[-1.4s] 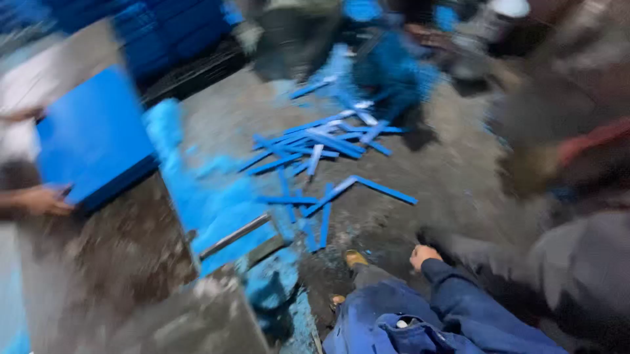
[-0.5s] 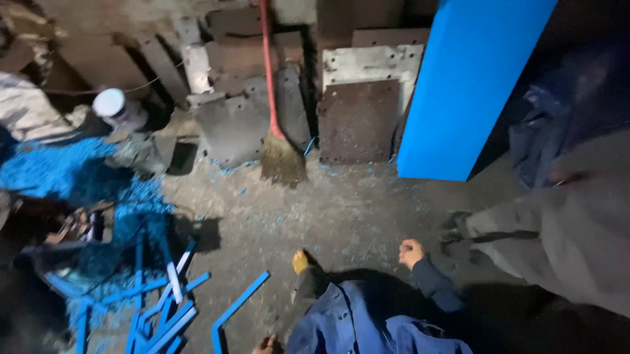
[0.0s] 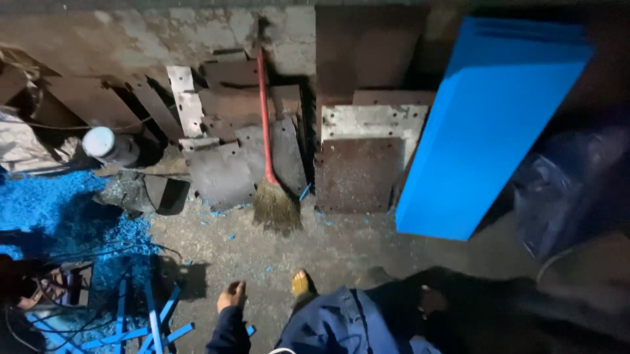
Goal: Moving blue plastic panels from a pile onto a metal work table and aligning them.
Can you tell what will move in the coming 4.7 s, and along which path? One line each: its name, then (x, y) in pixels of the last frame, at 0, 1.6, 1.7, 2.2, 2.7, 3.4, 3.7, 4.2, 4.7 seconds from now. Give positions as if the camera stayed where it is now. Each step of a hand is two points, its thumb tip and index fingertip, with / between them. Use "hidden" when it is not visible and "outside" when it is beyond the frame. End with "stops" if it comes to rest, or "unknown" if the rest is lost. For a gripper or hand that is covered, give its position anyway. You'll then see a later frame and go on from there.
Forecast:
blue plastic panel: (482, 133) (469, 150) (459, 134) (415, 149) (323, 199) (307, 246) (306, 222) (316, 225) (304, 221)
right hand: (429, 279)/(427, 280) (570, 124)/(571, 117) (566, 124)/(568, 116) (502, 110)/(506, 115) (416, 164)/(411, 165) (386, 175)/(385, 173) (384, 161)/(384, 158) (396, 203)/(389, 181) (376, 178)/(378, 181)

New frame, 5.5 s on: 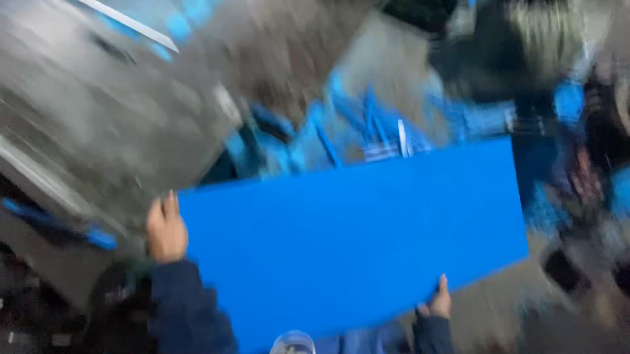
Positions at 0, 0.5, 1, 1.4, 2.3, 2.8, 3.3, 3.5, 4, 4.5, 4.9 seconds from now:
blue plastic panel: (354, 236) (235, 176) (211, 116) (222, 100) outside outside outside stops
left hand: (170, 203)/(174, 204) (39, 293)/(61, 297) (100, 243)/(98, 253) (143, 216)/(138, 234) (199, 88)/(193, 103) (69, 152)/(49, 155) (15, 207)/outside (5, 206)/outside outside stops
right hand: (446, 272)/(434, 265) (325, 150)/(320, 155) (287, 94)/(294, 106) (289, 92)/(297, 85) (251, 56)/(269, 26) (224, 94)/(230, 68) (176, 145)/(183, 114) (179, 145)/(186, 112) (178, 144)/(186, 110) (175, 145)/(183, 110) (173, 147)/(181, 111)

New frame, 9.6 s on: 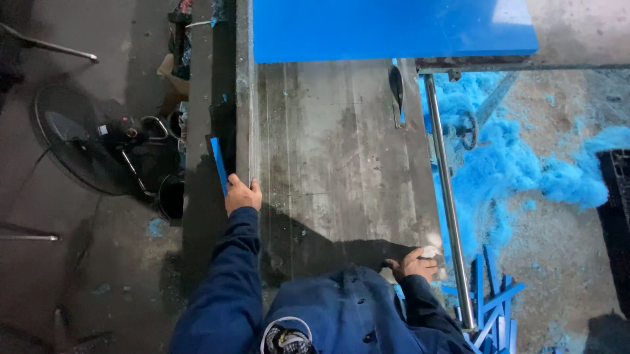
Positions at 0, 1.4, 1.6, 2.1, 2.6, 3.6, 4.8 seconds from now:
blue plastic panel: (394, 28) (394, 28) (394, 28) (340, 33) (344, 38) (342, 50) (343, 58)
left hand: (254, 180)/(231, 177) (260, 174)/(237, 173) (263, 173)/(240, 172) (269, 170)/(248, 169) (263, 164)/(243, 163) (260, 137)/(239, 135) (263, 114)/(241, 112)
right hand: (386, 261)/(425, 248) (364, 143)/(372, 128) (342, 77)/(351, 57) (330, 14)/outside (326, 23)/(339, 8) (320, 34)/(332, 19) (322, 43)/(333, 28)

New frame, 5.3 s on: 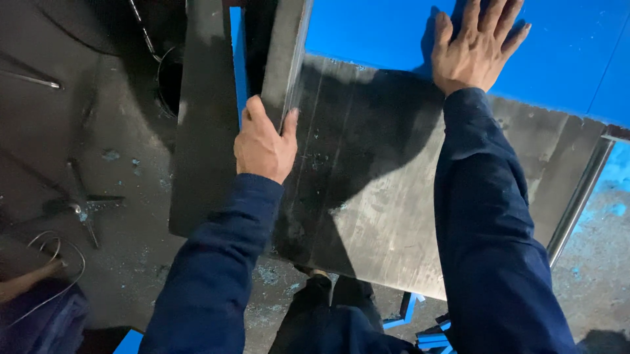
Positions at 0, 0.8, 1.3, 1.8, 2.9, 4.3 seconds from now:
blue plastic panel: (463, 44) (455, 49) (455, 58) (443, 71) (398, 236) (515, 241)
left hand: (293, 112)/(257, 99) (303, 76)/(262, 69) (300, 72)/(262, 65) (295, 74)/(259, 72) (305, 223)/(291, 209) (385, 245)/(362, 219)
right hand: (441, 17)/outside (439, 24)/outside (428, 48)/(464, 15) (415, 81)/(451, 48) (439, 314)/(484, 310) (571, 332)/(572, 331)

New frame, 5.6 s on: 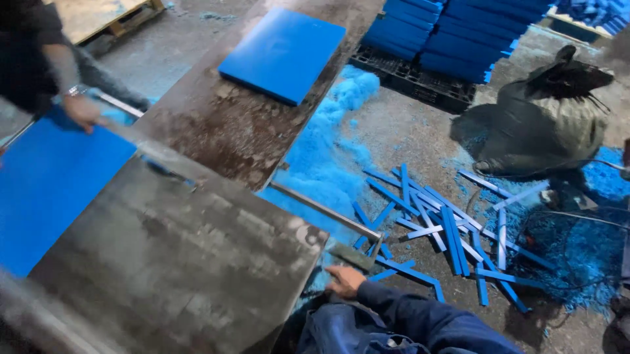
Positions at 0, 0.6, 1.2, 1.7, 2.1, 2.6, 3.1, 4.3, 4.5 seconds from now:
blue plastic panel piece: (54, 187) (54, 187) (54, 187) (54, 187) (54, 187) (53, 182) (63, 189) (76, 199) (76, 201)
left hand: (159, 345)/(141, 342) outside (91, 352)/outside outside (82, 351)/outside (65, 342)/outside (73, 341)/outside (43, 326)/(23, 351) (40, 324)/(19, 349)
right hand: (327, 289)/(325, 270) (339, 296)/(340, 285) (308, 258)/(303, 247) (256, 257)/(249, 248) (142, 251)/(132, 243) (16, 197)/(11, 178) (21, 201)/(21, 181) (34, 216)/(32, 197) (37, 218)/(33, 199)

